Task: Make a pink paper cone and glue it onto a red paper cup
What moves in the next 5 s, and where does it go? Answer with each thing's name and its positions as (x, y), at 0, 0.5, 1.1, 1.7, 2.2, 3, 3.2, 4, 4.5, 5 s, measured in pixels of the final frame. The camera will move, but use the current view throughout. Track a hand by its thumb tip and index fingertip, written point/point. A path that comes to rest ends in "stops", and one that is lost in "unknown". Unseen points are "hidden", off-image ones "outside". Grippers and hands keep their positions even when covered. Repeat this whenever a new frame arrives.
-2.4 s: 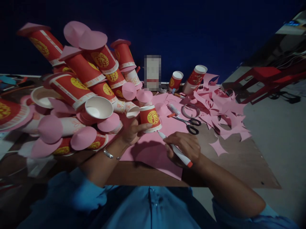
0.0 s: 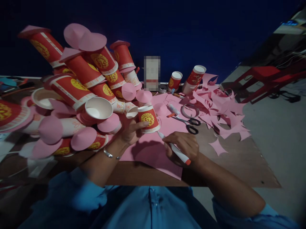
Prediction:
left hand: (151, 123)/(152, 109) (151, 124)/(151, 108) (149, 121)/(152, 108) (149, 119)/(152, 111) (150, 120)/(151, 112) (148, 121)/(153, 113) (148, 121)/(153, 113) (150, 124)/(153, 113) (146, 118)/(150, 106) (146, 120)/(151, 107)

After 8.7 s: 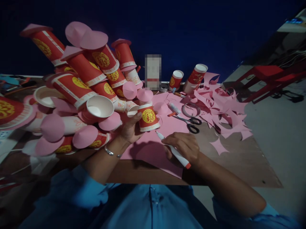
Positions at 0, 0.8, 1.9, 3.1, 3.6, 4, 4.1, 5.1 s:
left hand: (144, 112)/(151, 106) (148, 117)/(154, 109) (149, 117)/(153, 111) (146, 119)/(153, 108) (145, 118)/(151, 107) (145, 118)/(149, 107) (146, 118)/(149, 108) (148, 119)/(151, 111)

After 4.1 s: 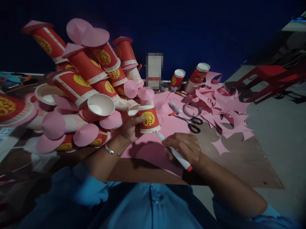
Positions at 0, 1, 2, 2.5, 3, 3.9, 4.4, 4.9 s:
small red paper cup: (149, 119) (150, 119) (150, 116) (149, 116) (150, 117) (146, 115) (152, 120) (151, 125)
white marker with red end: (175, 152) (173, 151) (172, 153) (173, 151) (173, 152) (173, 137) (181, 116) (180, 103)
left hand: (147, 117)/(150, 107) (149, 118)/(152, 110) (146, 110)/(151, 107) (146, 114)/(147, 108) (145, 115)/(150, 106) (142, 112)/(146, 107) (160, 129)/(156, 111) (161, 132)/(156, 114)
right hand: (165, 145)/(163, 145) (163, 145)/(161, 145) (165, 146)/(161, 146) (165, 144)/(161, 143) (165, 146)/(161, 144) (168, 137)/(161, 131) (174, 121)/(170, 116) (176, 114)/(171, 108)

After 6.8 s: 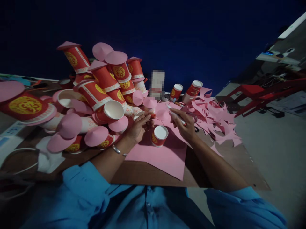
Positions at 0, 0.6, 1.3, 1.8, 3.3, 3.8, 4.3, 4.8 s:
white marker with red end: (178, 118) (172, 122) (168, 121) (166, 121) hidden hidden (191, 120) (191, 120)
white and blue glue stick: hidden hidden hidden hidden (172, 110) (161, 124) (158, 122) (158, 123)
left hand: (152, 115)/(151, 115) (155, 119)/(155, 118) (155, 118)/(154, 117) (159, 120)/(157, 117) (161, 129)/(158, 113) (163, 127)/(161, 123) (158, 122)/(156, 119) (160, 125)/(157, 121)
right hand: (172, 115)/(168, 110) (169, 119)/(162, 121) (164, 120)/(161, 117) (165, 121)/(163, 120) (173, 115)/(170, 110) (172, 122)/(167, 117) (173, 103)/(166, 96) (163, 95)/(158, 90)

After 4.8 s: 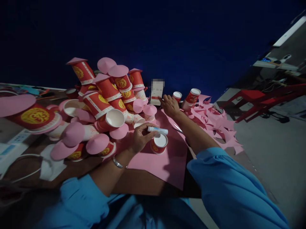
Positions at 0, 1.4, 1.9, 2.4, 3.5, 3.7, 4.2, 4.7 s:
white and blue glue stick: (158, 130) (160, 135) (161, 134) (162, 134) (161, 134) (161, 132) (164, 124) (165, 124)
left hand: (160, 132)/(157, 129) (165, 138)/(160, 134) (164, 138)/(160, 133) (166, 139)/(161, 133) (165, 138)/(160, 132) (166, 137)/(160, 132) (155, 133)/(156, 122) (153, 125)/(154, 123)
right hand: (163, 102)/(158, 98) (172, 137)/(167, 140) (170, 138)/(167, 136) (169, 138)/(167, 137) (168, 139)/(166, 133) (169, 137)/(166, 134) (169, 127)/(167, 126) (169, 127)/(168, 128)

